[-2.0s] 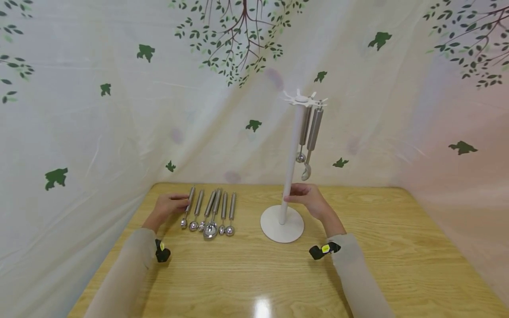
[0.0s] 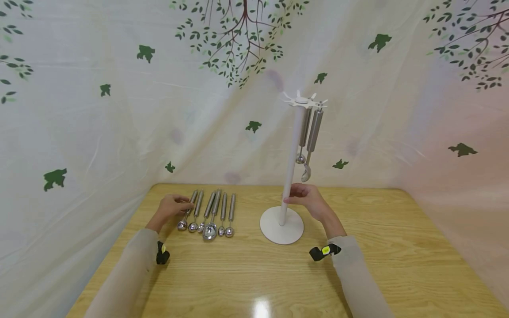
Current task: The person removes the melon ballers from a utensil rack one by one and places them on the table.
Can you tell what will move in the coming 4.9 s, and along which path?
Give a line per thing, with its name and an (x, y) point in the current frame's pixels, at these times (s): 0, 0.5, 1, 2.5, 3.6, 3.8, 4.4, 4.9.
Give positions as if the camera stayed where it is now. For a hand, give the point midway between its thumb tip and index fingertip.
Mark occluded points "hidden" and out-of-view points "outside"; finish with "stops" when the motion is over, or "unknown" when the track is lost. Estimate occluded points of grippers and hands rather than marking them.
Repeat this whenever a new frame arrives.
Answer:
left hand: (192, 204) (191, 195) (219, 168) (310, 143) stops

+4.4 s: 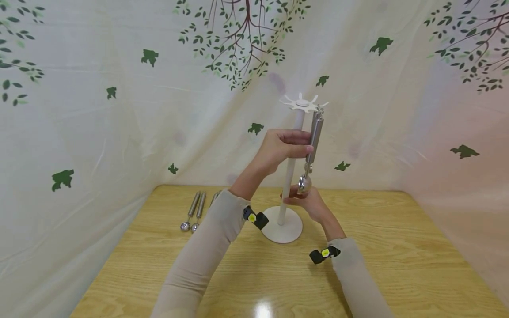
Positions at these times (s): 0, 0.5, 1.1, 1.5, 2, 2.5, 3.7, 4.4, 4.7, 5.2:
large steel melon baller: (313, 153) (316, 153) (312, 160) (289, 171) (261, 185) (250, 201) (245, 211) stops
left hand: (312, 144) (314, 142) (311, 148) (288, 159) (261, 174) (251, 191) (247, 196) (247, 198) (247, 199) (247, 202)

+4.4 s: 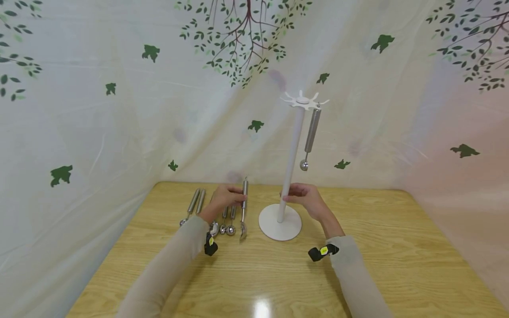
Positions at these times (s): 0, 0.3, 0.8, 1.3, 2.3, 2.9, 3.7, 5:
small steel melon baller: (311, 138) (311, 138) (311, 138) (311, 138) (311, 138) (311, 138) (311, 138) (306, 149)
left hand: (246, 195) (247, 196) (247, 199) (247, 200) (247, 198) (262, 163) (296, 140) (304, 148)

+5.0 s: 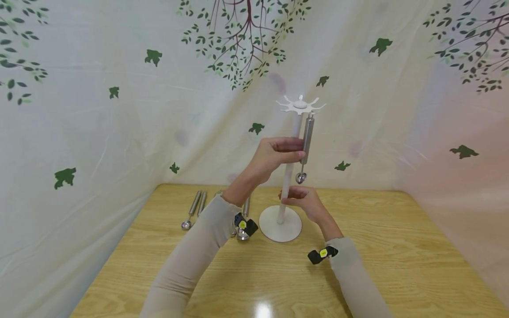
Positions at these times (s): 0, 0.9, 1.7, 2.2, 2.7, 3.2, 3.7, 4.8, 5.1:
small steel melon baller: (306, 148) (307, 149) (310, 146) (315, 147) (313, 159) (295, 176) (267, 185) (199, 190) (187, 193)
left hand: (304, 149) (304, 150) (307, 148) (311, 148) (309, 160) (293, 176) (267, 184) (199, 187) (188, 190)

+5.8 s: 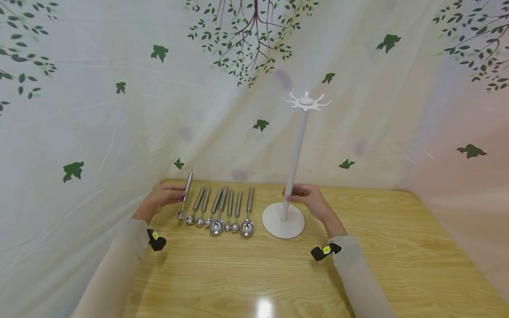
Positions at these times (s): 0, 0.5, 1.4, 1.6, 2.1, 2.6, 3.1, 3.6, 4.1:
small steel melon baller: (186, 194) (185, 199) (185, 204) stops
left hand: (187, 191) (186, 195) (187, 200) stops

